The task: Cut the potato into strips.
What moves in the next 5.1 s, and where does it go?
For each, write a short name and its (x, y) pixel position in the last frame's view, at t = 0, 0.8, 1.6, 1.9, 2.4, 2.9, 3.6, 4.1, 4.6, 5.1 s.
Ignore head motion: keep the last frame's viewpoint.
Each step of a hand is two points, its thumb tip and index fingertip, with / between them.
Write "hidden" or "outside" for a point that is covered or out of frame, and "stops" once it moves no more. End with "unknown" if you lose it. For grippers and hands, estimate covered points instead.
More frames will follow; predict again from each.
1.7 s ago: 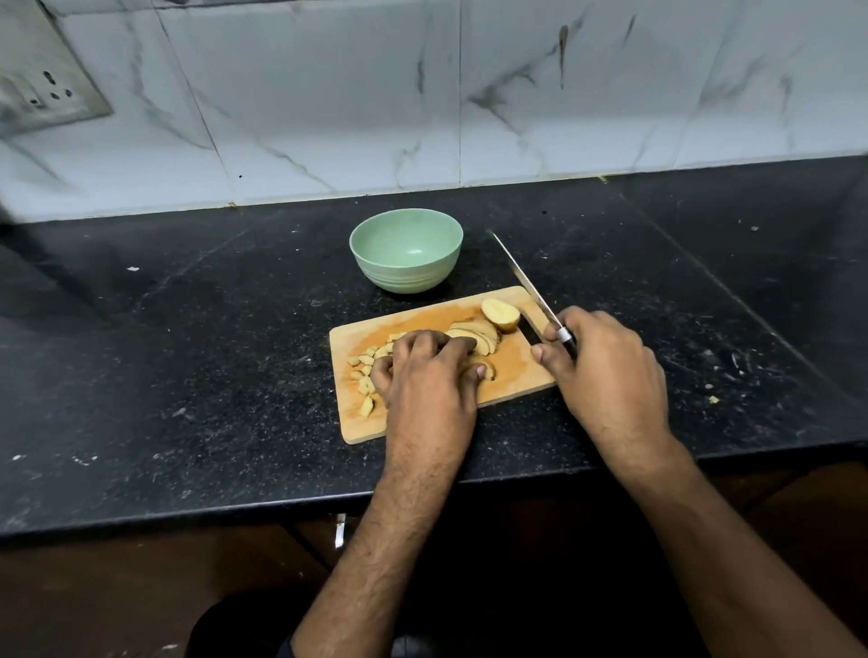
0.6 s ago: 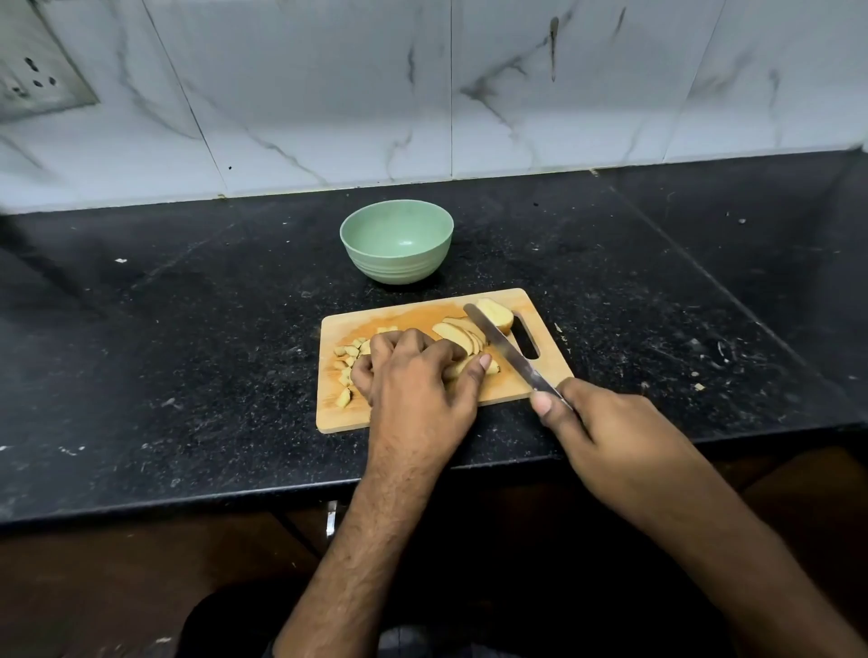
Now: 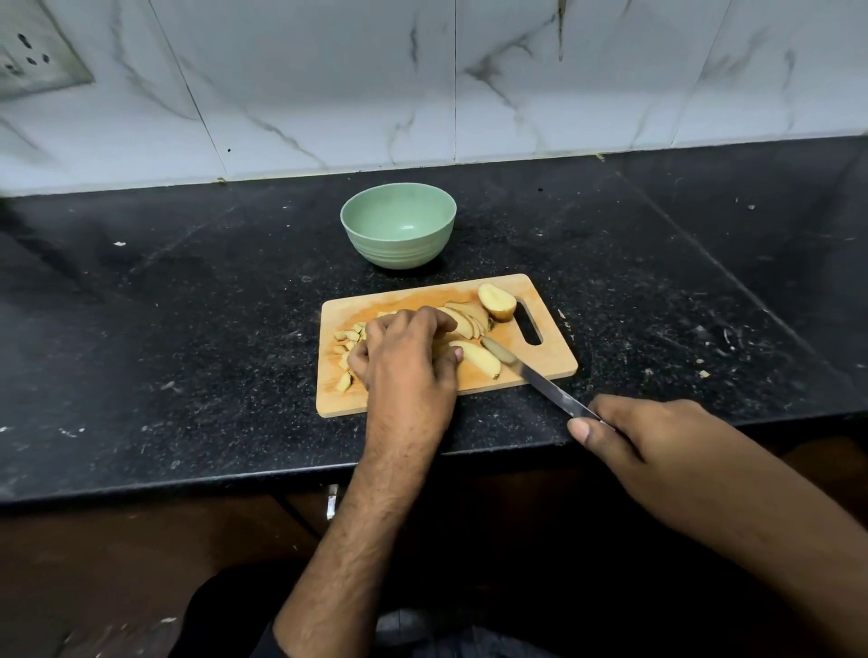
steel knife with black handle: (545, 387) (503, 363) (502, 368) (498, 369) (492, 366) (532, 399) (519, 375) (501, 363) (528, 394) (544, 405)
left hand: (453, 342)/(452, 322) (491, 355)/(450, 314) (483, 358)/(457, 322) stops
right hand: (571, 411)/(608, 449) (516, 383)/(555, 418) (520, 391)/(537, 418) (513, 391)/(523, 412) (502, 390)/(517, 404) (556, 425)/(577, 455) (537, 395)/(574, 429) (514, 384)/(537, 407) (549, 421)/(571, 446) (570, 434)/(609, 472)

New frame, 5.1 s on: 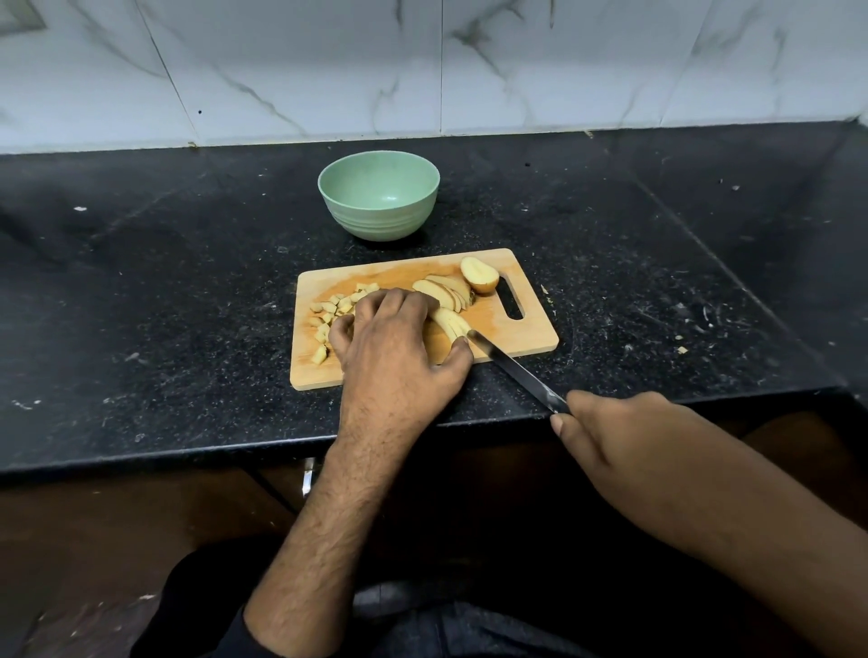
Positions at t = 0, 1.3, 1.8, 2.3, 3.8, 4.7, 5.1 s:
steel knife with black handle: (523, 377) (539, 365) (536, 371) (511, 367) (502, 365) (517, 386) (496, 366)
left hand: (465, 333)/(437, 306) (469, 329)/(456, 306) (475, 325)/(479, 307) (469, 315)/(447, 301) (461, 320)/(451, 306) (462, 329)/(447, 312) (452, 330)/(442, 315)
right hand: (548, 406)/(586, 443) (553, 388)/(591, 427) (546, 396)/(575, 433) (515, 388)/(541, 426) (516, 385)/(545, 422) (536, 410)/(565, 449) (514, 390)/(549, 432)

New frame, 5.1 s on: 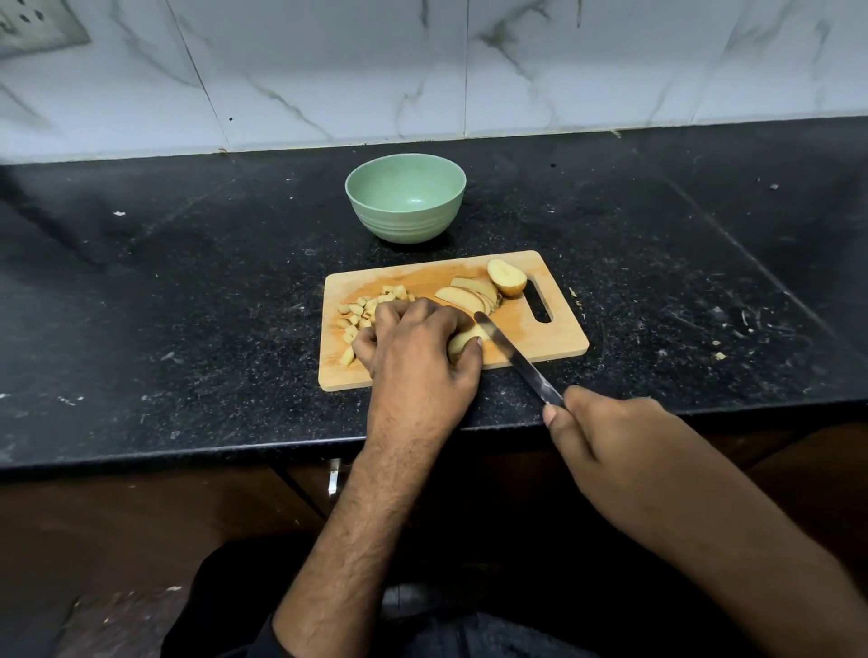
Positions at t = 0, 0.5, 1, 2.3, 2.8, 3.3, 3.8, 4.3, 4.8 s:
steel knife with black handle: (526, 370) (502, 358) (527, 390) (536, 385) (514, 370) (499, 370) (509, 384) (522, 398) (499, 385)
left hand: (479, 333)/(469, 318) (478, 333)/(471, 321) (479, 332)/(467, 321) (507, 359)/(503, 318) (469, 342)/(457, 331) (466, 340)/(456, 335) (468, 336)/(457, 331) (469, 346)/(452, 329) (463, 357)/(451, 350)
right hand: (545, 395)/(581, 439) (512, 380)/(530, 401) (542, 421)/(570, 460) (548, 409)/(592, 452) (528, 392)/(565, 436) (509, 392)/(531, 421) (524, 411)/(551, 444) (536, 428)/(574, 469) (515, 412)/(553, 454)

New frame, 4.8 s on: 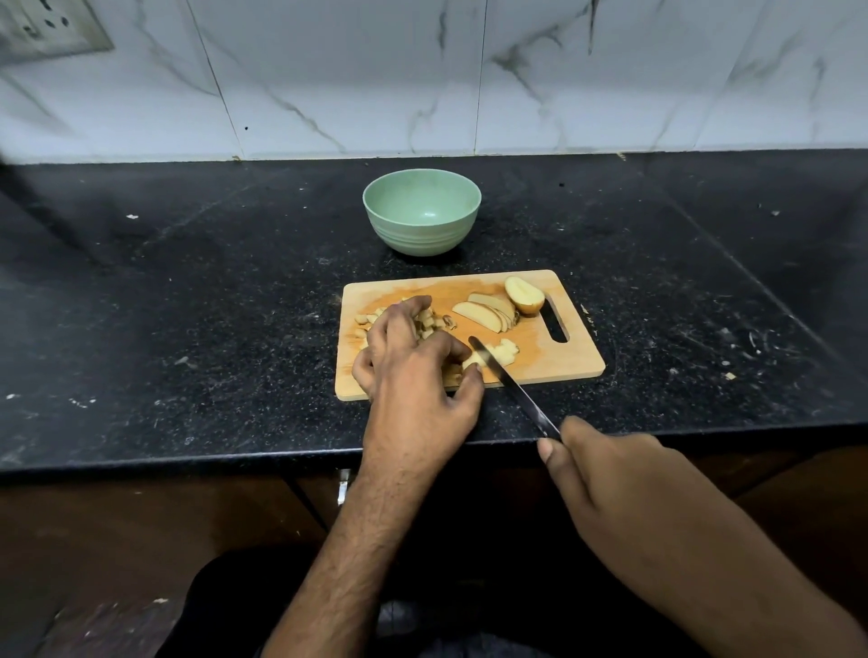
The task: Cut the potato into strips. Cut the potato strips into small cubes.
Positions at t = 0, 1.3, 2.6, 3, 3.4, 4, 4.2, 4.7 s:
steel knife with black handle: (522, 399) (535, 403) (498, 400) (508, 408) (525, 391) (561, 378) (560, 375) (546, 298)
potato slice: (490, 357) (486, 356) (490, 353) (491, 353) (491, 355) (503, 352) stops
left hand: (480, 370)/(469, 363) (473, 368)/(457, 356) (461, 371)/(465, 370) (462, 367)/(459, 365) (455, 355)/(454, 344) (505, 360)/(493, 342) (493, 353)/(480, 337) (471, 333)/(470, 303)
right hand: (539, 426)/(575, 469) (550, 435)/(584, 485) (503, 423)/(523, 453) (513, 443)/(544, 471) (536, 427)/(564, 466) (575, 403)/(612, 446) (571, 397)/(609, 441) (526, 354)/(556, 366)

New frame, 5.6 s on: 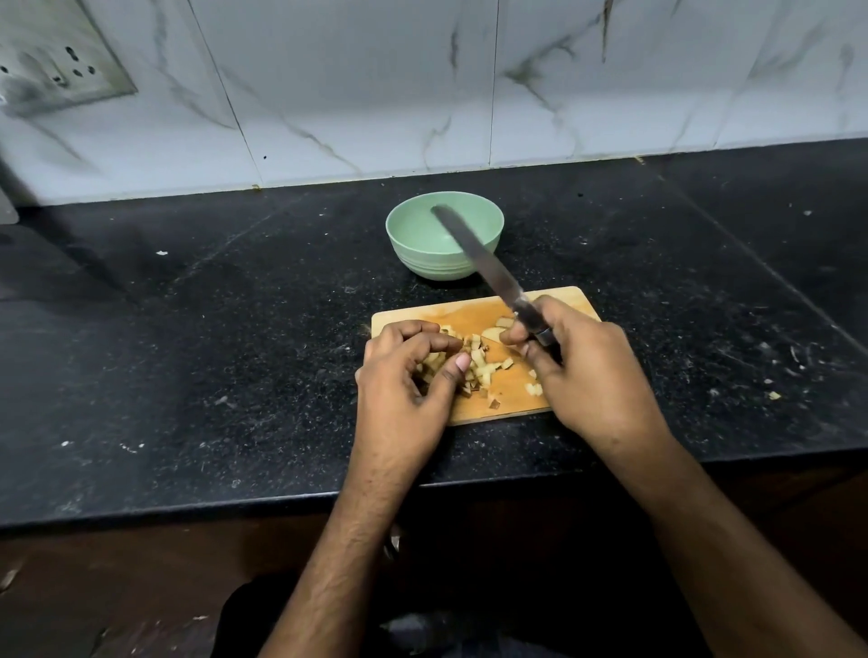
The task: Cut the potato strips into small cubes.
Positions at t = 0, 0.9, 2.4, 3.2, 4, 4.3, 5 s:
steel knife with black handle: (502, 282) (472, 288) (575, 343) (587, 370) (623, 406) (619, 426) (620, 423)
potato slice: (491, 366) (470, 354) hidden hidden hidden hidden hidden
potato slice: (494, 334) hidden (518, 343) (522, 346) (544, 374) (534, 373) (536, 373)
left hand: (464, 354)/(458, 343) (493, 372)/(455, 316) (523, 335)/(531, 327) (526, 329)/(523, 323) (554, 358)/(537, 346) (548, 370)/(537, 351) (565, 363)/(529, 349)
right hand: (520, 341)/(514, 330) (487, 343)/(483, 327) (574, 376)/(594, 390) (594, 395)/(617, 417) (633, 441)/(664, 469) (636, 455)/(653, 482) (625, 447)/(666, 483)

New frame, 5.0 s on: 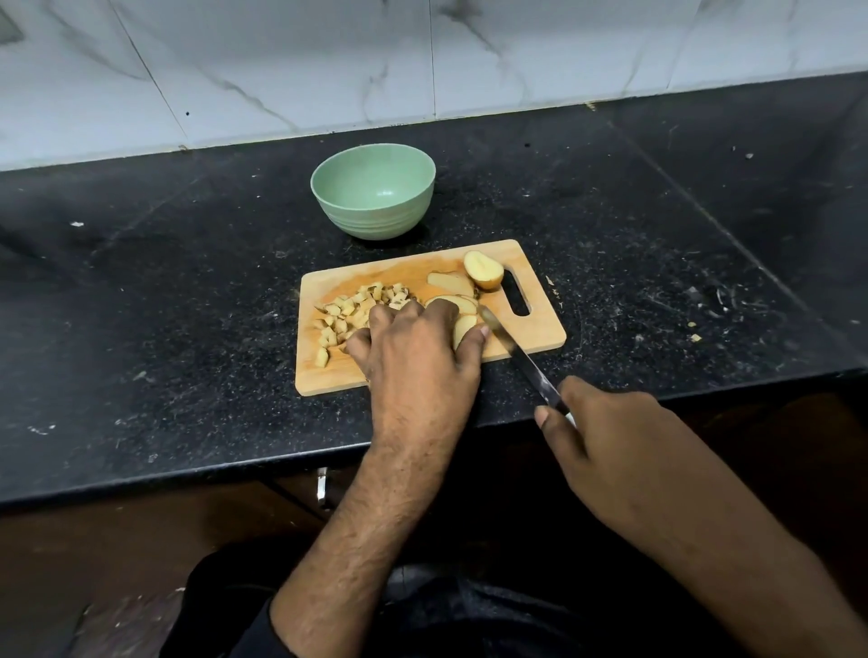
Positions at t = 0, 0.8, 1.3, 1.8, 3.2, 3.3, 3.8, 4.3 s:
steel knife with black handle: (532, 372) (506, 347) (490, 355) (475, 340) (502, 348) (486, 351) (476, 348) (467, 335)
left hand: (486, 316)/(454, 304) (471, 332)/(453, 300) (467, 329)/(455, 296) (466, 329)/(456, 308) (474, 337)/(442, 287) (459, 336)/(440, 293) (462, 331)/(452, 310) (461, 331)/(455, 311)
right hand: (537, 395)/(573, 426) (514, 375)/(549, 413) (499, 377)/(518, 400) (520, 379)/(500, 369) (519, 376)/(533, 407) (504, 372)/(514, 401) (506, 390)/(499, 391) (497, 372)/(489, 367)

